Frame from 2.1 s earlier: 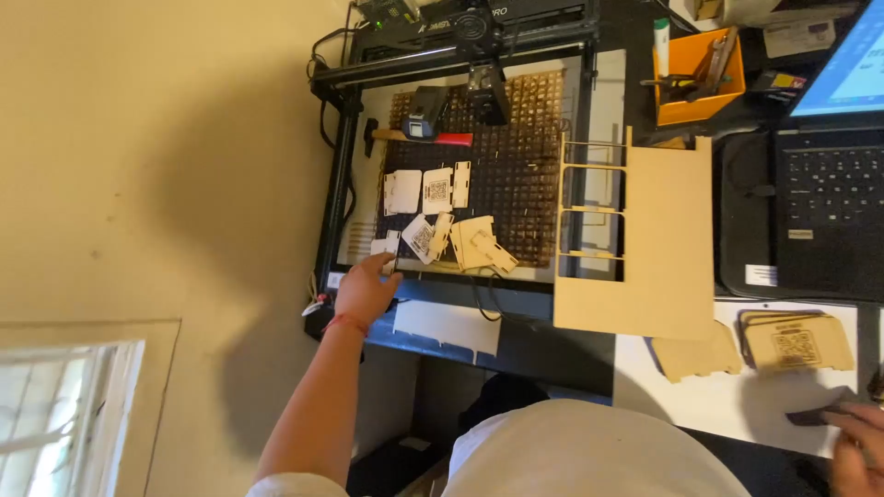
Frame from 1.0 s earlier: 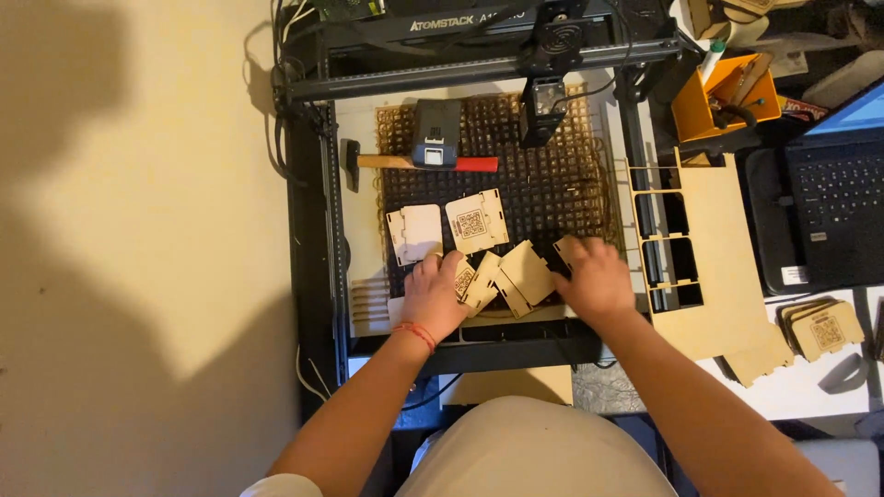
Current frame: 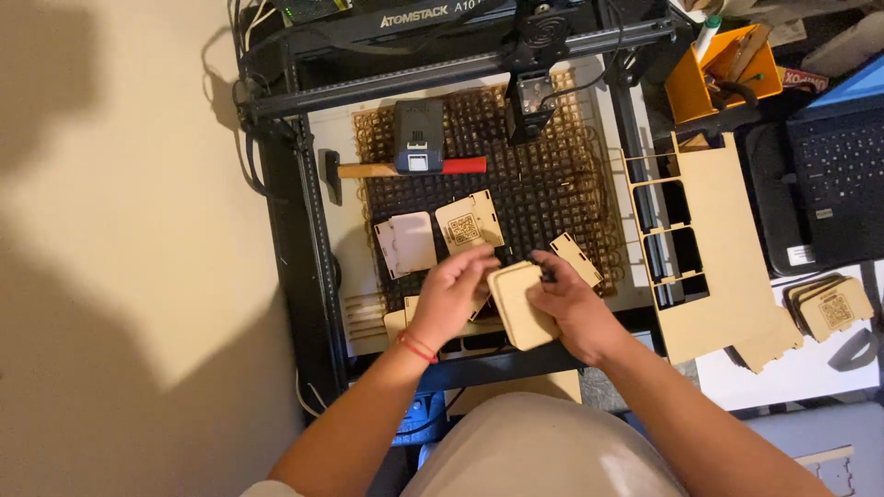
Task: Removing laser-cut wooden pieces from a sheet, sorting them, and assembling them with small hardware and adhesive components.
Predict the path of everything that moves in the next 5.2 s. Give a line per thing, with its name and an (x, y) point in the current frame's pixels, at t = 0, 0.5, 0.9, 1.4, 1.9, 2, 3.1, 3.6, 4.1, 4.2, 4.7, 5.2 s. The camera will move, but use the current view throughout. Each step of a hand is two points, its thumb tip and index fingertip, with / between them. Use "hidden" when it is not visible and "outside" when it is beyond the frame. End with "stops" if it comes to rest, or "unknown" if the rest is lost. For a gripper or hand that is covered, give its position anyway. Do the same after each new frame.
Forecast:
stack of rounded wooden plates: (522, 305) (587, 349) (623, 339) (821, 478) outside outside outside hidden hidden hidden hidden hidden
left hand: (479, 264)/(493, 250) (470, 261)/(462, 198) (600, 377)/(642, 302) outside outside outside (804, 446)/(757, 398) (688, 436)/(657, 398) (445, 355)/(424, 343) (435, 335)/(404, 325) (408, 311)/(385, 299) (388, 340)/(416, 317)
right hand: (529, 294)/(530, 260) (595, 338)/(627, 348) (637, 336)/(635, 307) (845, 464)/(795, 426) outside outside outside unknown

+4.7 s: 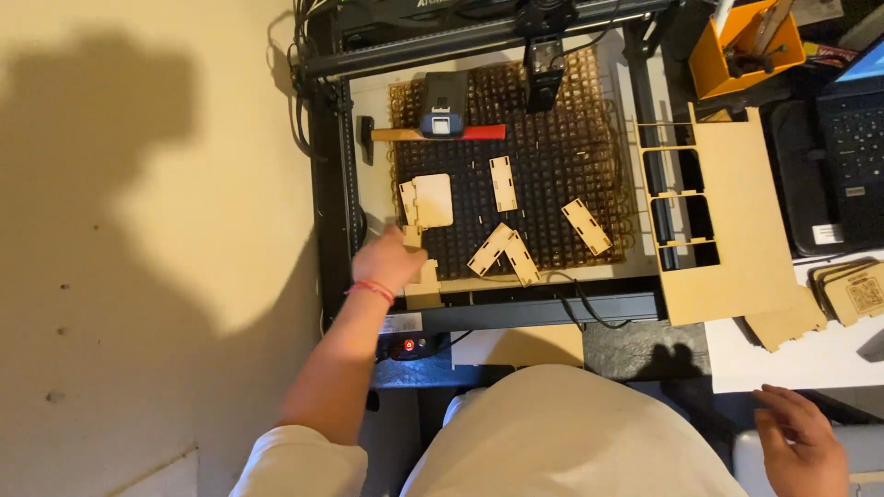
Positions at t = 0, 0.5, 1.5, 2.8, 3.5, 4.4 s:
plain rounded wooden plate: (432, 200) (432, 200) (431, 200) (442, 201) (511, 259) (543, 295)
slotted wooden strip: (409, 204) (409, 204) (412, 197) (471, 209) (637, 280) outside
slotted wooden strip: (428, 282) (427, 275) (416, 262) stops
left hand: (421, 254)/(403, 246) (403, 286)/(431, 268) (439, 207)/(404, 189) (455, 198)/(451, 191) (515, 248)/(519, 244) (570, 281)/(574, 281)
right hand: (763, 414)/(757, 395) (742, 427)/(738, 409) (728, 432)/(719, 413) (680, 374)/(670, 361) (637, 316)/(631, 294) outside

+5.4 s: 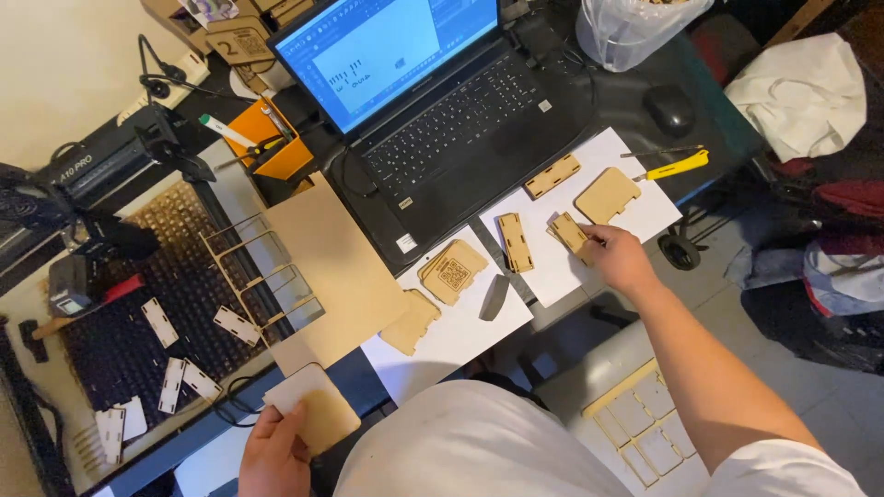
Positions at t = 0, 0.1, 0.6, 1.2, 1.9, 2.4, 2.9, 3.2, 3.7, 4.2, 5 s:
plain rounded wooden plate: (312, 409) (312, 412) (313, 426) (309, 432) (312, 423) (300, 449) (303, 446) (316, 435) (317, 429) (315, 441) (315, 446)
slotted wooden strip: (570, 235) (567, 234) (549, 214) (552, 174) (550, 173) (538, 180) (539, 186) (541, 234) (545, 248) stops
stack of slotted wooden strips: (514, 242) (514, 242) (514, 242) (514, 242) (514, 242) (514, 242) (514, 242) (514, 242) (512, 239) (501, 224) (494, 213)
left hand: (296, 405)/(300, 391) (296, 406)/(295, 389) (296, 416)/(292, 404) (293, 425)/(291, 415) (297, 417)/(298, 407) (286, 442)/(284, 430) (288, 439)/(288, 428) (299, 426)/(300, 417) (302, 423)/(304, 414) (301, 433)/(300, 422) (299, 438)/(301, 428)
right hand: (591, 239)/(580, 230) (585, 240)/(576, 231) (557, 223)/(557, 219) (554, 184)/(563, 186) (584, 214)/(575, 198) (558, 185)/(550, 177) (549, 200)/(549, 174) (544, 253)/(556, 229) (530, 279)/(513, 233) (494, 258)/(500, 211) (509, 218)/(525, 194)

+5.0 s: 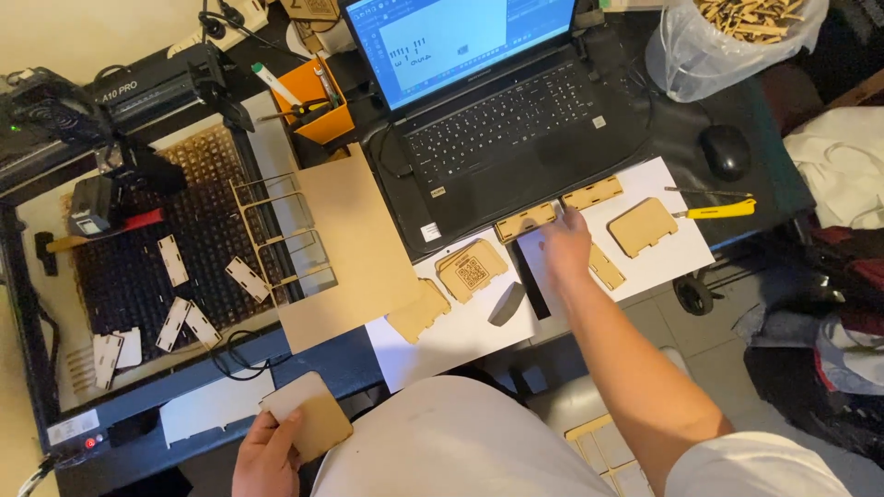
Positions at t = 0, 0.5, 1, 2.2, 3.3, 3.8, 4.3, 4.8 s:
plain rounded wooden plate: (307, 417) (301, 423) (303, 420) (311, 411) (322, 396) (318, 399) (317, 394) (308, 400)
slotted wooden strip: (578, 267) (578, 267) (578, 267) (578, 267) (571, 262) (599, 254) (583, 254) (581, 256)
slotted wooden strip: (604, 266) (604, 266) (604, 266) (604, 266) (604, 266) (597, 262) (588, 258) (578, 261)
left hand: (293, 406)/(296, 396) (287, 413)/(289, 400) (288, 410)/(292, 402) (300, 400)/(299, 391) (310, 387)/(311, 380) (307, 390)/(308, 381) (306, 387)/(308, 380) (296, 394)/(296, 384)
right hand: (543, 229)/(562, 208) (529, 236)/(543, 193) (513, 242)/(528, 192) (594, 222)/(586, 196) (581, 280)/(592, 253) (593, 272)/(610, 266) (578, 273)/(591, 262) (592, 264)/(592, 257)

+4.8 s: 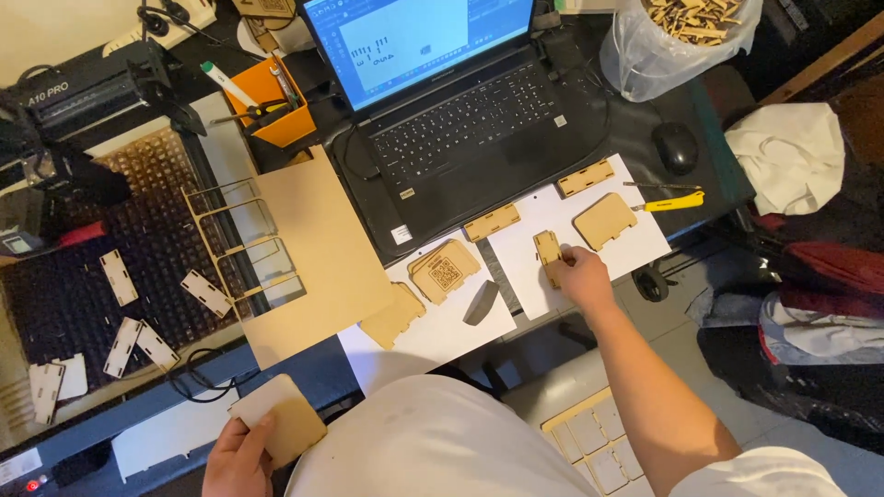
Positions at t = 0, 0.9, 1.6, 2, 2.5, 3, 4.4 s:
plain rounded wooden plate: (279, 418) (273, 427) (277, 415) (285, 394) (314, 360) (330, 371) (555, 241)
slotted wooden strip: (550, 254) (582, 175) stops
slotted wooden strip: (550, 260) (579, 178) hidden hidden hidden hidden hidden
left hand: (266, 412)/(265, 402) (259, 417)/(256, 409) (266, 406)/(263, 404) (275, 403)/(289, 391) (309, 366)/(318, 349) (289, 399)/(290, 360) (358, 359)/(363, 343)
right hand: (560, 262)/(560, 254) (590, 180)/(589, 191) (580, 209)/(580, 218) (578, 161)/(573, 162) (359, 375)/(366, 385) (385, 351)/(360, 346) (570, 272)/(578, 266)

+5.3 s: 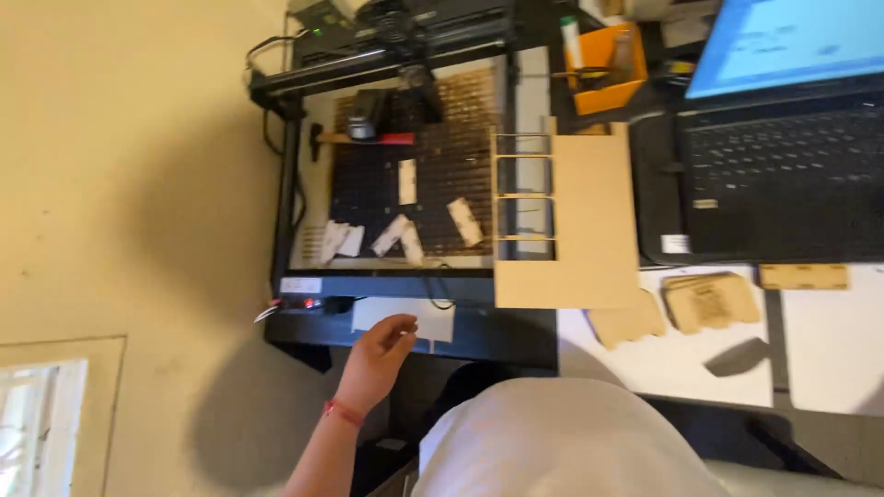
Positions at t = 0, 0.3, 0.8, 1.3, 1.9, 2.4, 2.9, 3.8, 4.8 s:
slotted wooden strip: (464, 222) (464, 222) (464, 222) (464, 222) (454, 227) (398, 264) (415, 286) (474, 325) (475, 315)
slotted wooden strip: (406, 181) (406, 181) (406, 181) (406, 181) (406, 181) (406, 181) (406, 181) (402, 175) (391, 225)
left hand: (410, 336)/(417, 321) (366, 278)/(371, 266) (433, 188)/(443, 185) (461, 163)/(462, 164) (441, 230)/(450, 218) (375, 242)/(395, 249) (377, 280)/(391, 280) (397, 186)/(382, 164) (378, 231)/(370, 217)

